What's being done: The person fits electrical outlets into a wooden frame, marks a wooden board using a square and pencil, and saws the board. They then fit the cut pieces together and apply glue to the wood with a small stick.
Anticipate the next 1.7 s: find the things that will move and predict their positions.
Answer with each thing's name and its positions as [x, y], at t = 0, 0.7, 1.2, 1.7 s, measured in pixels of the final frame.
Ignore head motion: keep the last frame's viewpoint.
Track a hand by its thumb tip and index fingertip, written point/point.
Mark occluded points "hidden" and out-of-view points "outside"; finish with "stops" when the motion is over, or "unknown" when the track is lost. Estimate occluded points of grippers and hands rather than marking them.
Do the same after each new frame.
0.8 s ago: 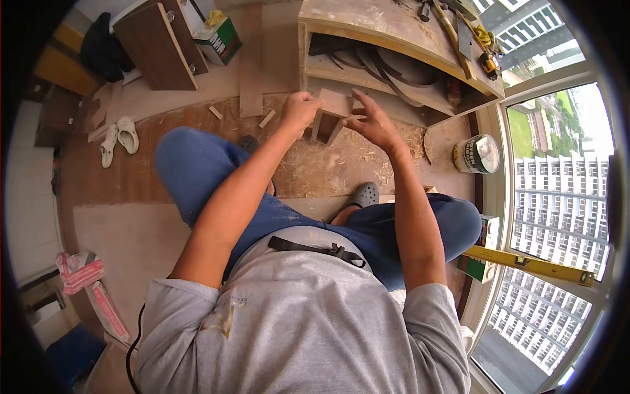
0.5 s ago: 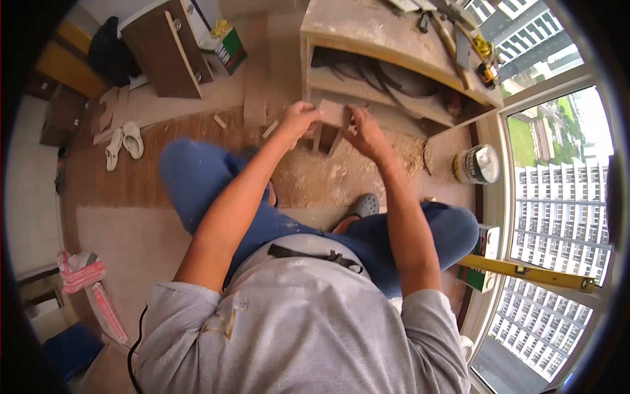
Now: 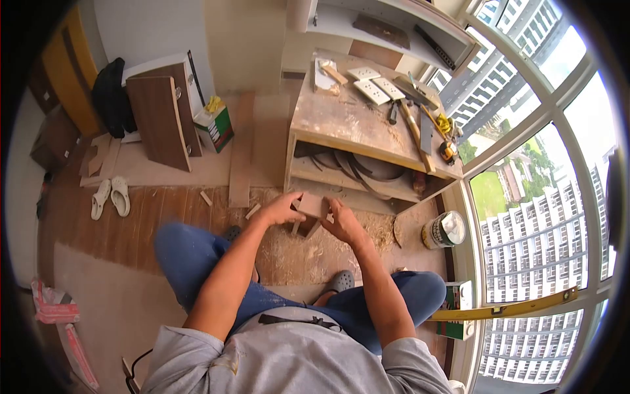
small square wooden block: [313, 206] [324, 194] [368, 131] [366, 131]
left hand: [304, 216]/[306, 190] [299, 222]/[297, 185] [300, 119]/[287, 119] [337, 89]/[313, 75]
right hand: [324, 218]/[327, 195] [331, 204]/[337, 182] [365, 105]/[372, 99] [334, 72]/[338, 72]

